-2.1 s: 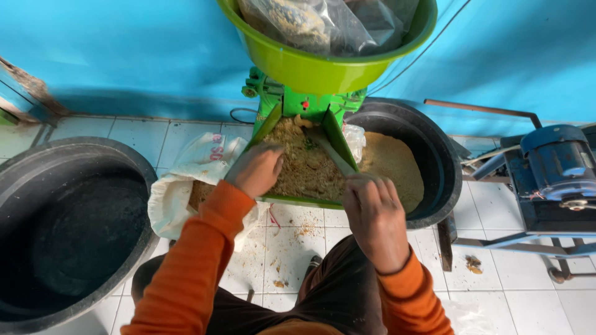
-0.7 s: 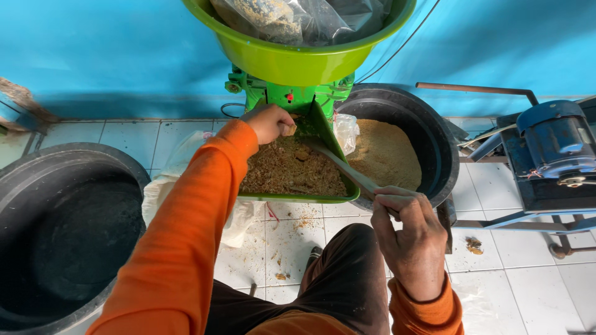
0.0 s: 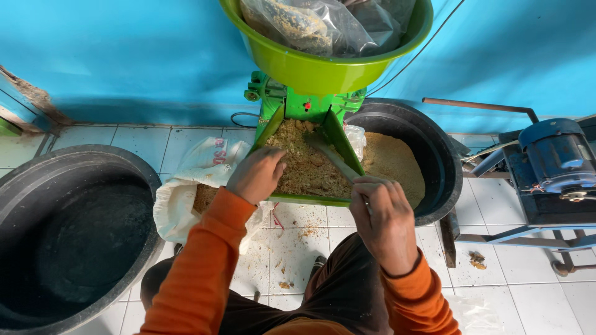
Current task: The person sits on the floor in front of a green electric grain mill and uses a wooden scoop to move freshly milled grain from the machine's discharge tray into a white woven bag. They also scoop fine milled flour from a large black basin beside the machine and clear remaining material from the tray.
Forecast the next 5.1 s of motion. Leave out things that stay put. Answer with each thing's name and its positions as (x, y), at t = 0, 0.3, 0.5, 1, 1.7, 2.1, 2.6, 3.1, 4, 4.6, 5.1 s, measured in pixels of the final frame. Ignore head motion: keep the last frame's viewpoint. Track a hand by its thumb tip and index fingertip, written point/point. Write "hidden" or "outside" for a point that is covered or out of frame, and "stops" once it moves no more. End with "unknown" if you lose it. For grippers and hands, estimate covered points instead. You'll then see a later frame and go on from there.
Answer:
long wooden spatula: (343, 167) (343, 170) (332, 154) (333, 165) (322, 158) (323, 153) (370, 183) (346, 167) (328, 157) (326, 154) (334, 162)
left hand: (283, 161)/(284, 151) (284, 166)/(283, 155) (286, 167)/(283, 156) (286, 168)/(285, 157) (286, 169)/(284, 161) (286, 170)/(286, 158) (287, 173)/(287, 166) (287, 174)/(287, 167) (290, 174)/(290, 165) (289, 177)/(287, 170) (287, 175)/(286, 170)
right hand: (357, 190)/(362, 189) (350, 186)/(356, 189) (344, 184)/(350, 184) (340, 189)/(344, 188) (336, 184)/(339, 177) (332, 175)/(334, 172) (406, 205)/(409, 193) (370, 200)/(373, 194) (340, 182)/(347, 182) (336, 177)/(339, 175) (360, 192)/(364, 190)

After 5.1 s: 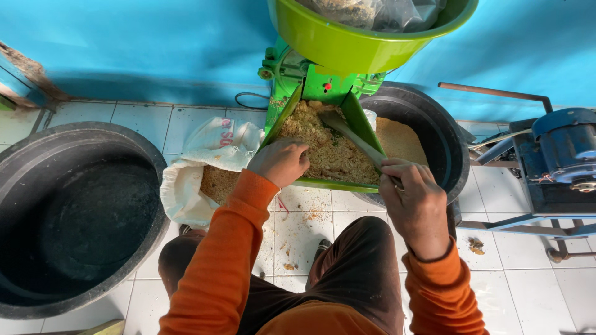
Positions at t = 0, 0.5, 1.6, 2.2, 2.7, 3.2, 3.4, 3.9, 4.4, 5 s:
long wooden spatula: (361, 145) (371, 147) (387, 164) (351, 143) (373, 146) (384, 152) (388, 171) (357, 144) (387, 159) (349, 145)
left hand: (304, 158)/(302, 153) (297, 137)/(301, 137) (312, 115)/(309, 111) (297, 145)/(293, 139) (295, 143)/(300, 139) (300, 148)/(303, 143) (291, 145)/(294, 141) (281, 261)/(283, 255) (296, 193)/(301, 180) (292, 145)/(295, 132)
right hand: (387, 177)/(392, 175) (392, 177)/(397, 175) (406, 198)/(415, 193) (362, 175)/(368, 173) (386, 171)/(392, 170) (412, 187)/(422, 187) (415, 205)/(422, 203) (368, 174)/(372, 172) (430, 195)/(438, 189) (362, 175)/(368, 171)

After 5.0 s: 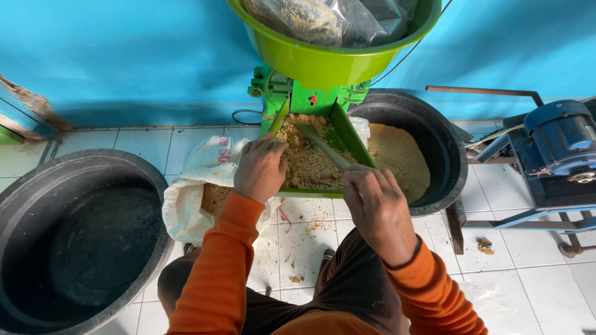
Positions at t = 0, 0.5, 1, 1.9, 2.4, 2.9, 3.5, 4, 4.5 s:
long wooden spatula: (332, 154) (326, 141) (325, 123) (335, 152) (333, 148) (321, 149) (345, 153) (436, 189) (428, 187)
left hand: (282, 158)/(285, 145) (283, 159)/(287, 147) (283, 159)/(288, 148) (282, 160)/(288, 149) (283, 161)/(288, 150) (284, 161)/(288, 150) (286, 162)/(289, 153) (324, 192)/(337, 183) (316, 170)/(315, 158)
right hand: (346, 183)/(351, 178) (341, 156)/(343, 157) (338, 126)/(343, 123) (351, 178)/(357, 177) (343, 165)/(344, 163) (329, 178)/(334, 176) (369, 183)/(372, 180) (514, 209)/(515, 199) (484, 204)/(488, 192)

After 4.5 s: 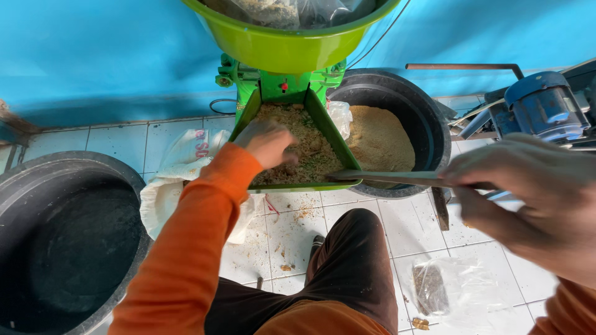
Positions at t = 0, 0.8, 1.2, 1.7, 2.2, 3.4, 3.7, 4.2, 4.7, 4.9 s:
long wooden spatula: (400, 177) (386, 185) (389, 186) (386, 190) (387, 191) (328, 137) (338, 146) (345, 145) (347, 152) (348, 153)
left hand: (293, 161)/(291, 148) (289, 133)/(292, 131) (281, 155)/(283, 152) (287, 157)/(291, 156) (292, 141)/(294, 134) (259, 145)/(258, 144) (258, 118)/(264, 117) (265, 113)/(266, 114) (268, 116)/(267, 115) (254, 131)/(253, 125)
right hand: (457, 192)/(460, 180) (433, 226)/(442, 210) (438, 230)/(446, 215) (437, 238)/(444, 222) (439, 235)/(447, 218) (349, 160)/(350, 155) (364, 173)/(364, 171) (366, 178)/(371, 174) (377, 185)/(382, 181) (375, 181)/(380, 177)

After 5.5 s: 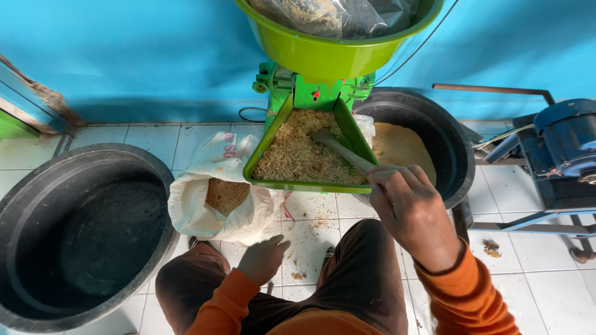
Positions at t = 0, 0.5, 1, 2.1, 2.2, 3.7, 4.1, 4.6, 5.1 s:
long wooden spatula: (349, 156) (331, 141) (334, 141) (328, 140) (331, 142) (332, 139) (378, 165) (351, 141) (350, 151)
left hand: (280, 251)/(289, 238) (287, 150)/(290, 142) (285, 160)/(284, 157) (285, 166)/(278, 165) (287, 165)/(280, 164) (298, 164)/(288, 162) (303, 171)/(304, 153) (286, 152)/(290, 149) (291, 161)/(294, 147)
right hand: (379, 189)/(383, 183) (346, 165)/(348, 161) (351, 165)/(355, 162) (344, 168)/(349, 164) (344, 169)/(348, 164) (346, 164)/(348, 160) (409, 189)/(416, 181) (376, 170)/(381, 166) (376, 170)/(382, 167)

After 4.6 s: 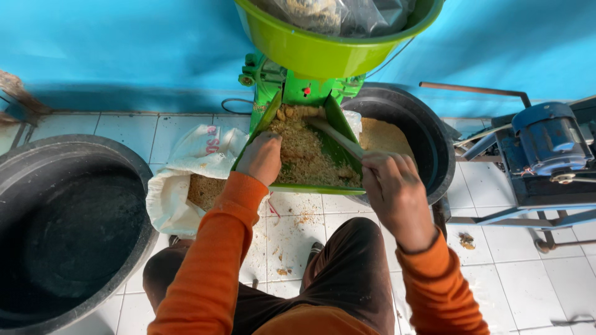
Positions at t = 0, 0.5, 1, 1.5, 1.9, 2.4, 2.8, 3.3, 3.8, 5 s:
long wooden spatula: (345, 142) (344, 153) (317, 144) (322, 153) (336, 143) (370, 159) (353, 160) (328, 149) (315, 142) (342, 153)
left hand: (274, 149)/(278, 145) (279, 158)/(282, 143) (283, 155)/(281, 146) (283, 156)/(281, 151) (288, 141)/(285, 134) (295, 125)/(299, 116) (288, 124)/(294, 113) (276, 155)/(281, 138) (280, 159)/(282, 148) (287, 162)/(282, 165)
right hand: (369, 172)/(374, 169) (370, 173)/(377, 171) (331, 171)/(335, 170) (331, 176)/(334, 175) (346, 175)/(349, 170) (370, 196)/(373, 183) (361, 199)/(361, 184) (337, 179)/(339, 172) (322, 173)/(321, 165) (363, 190)/(365, 184)

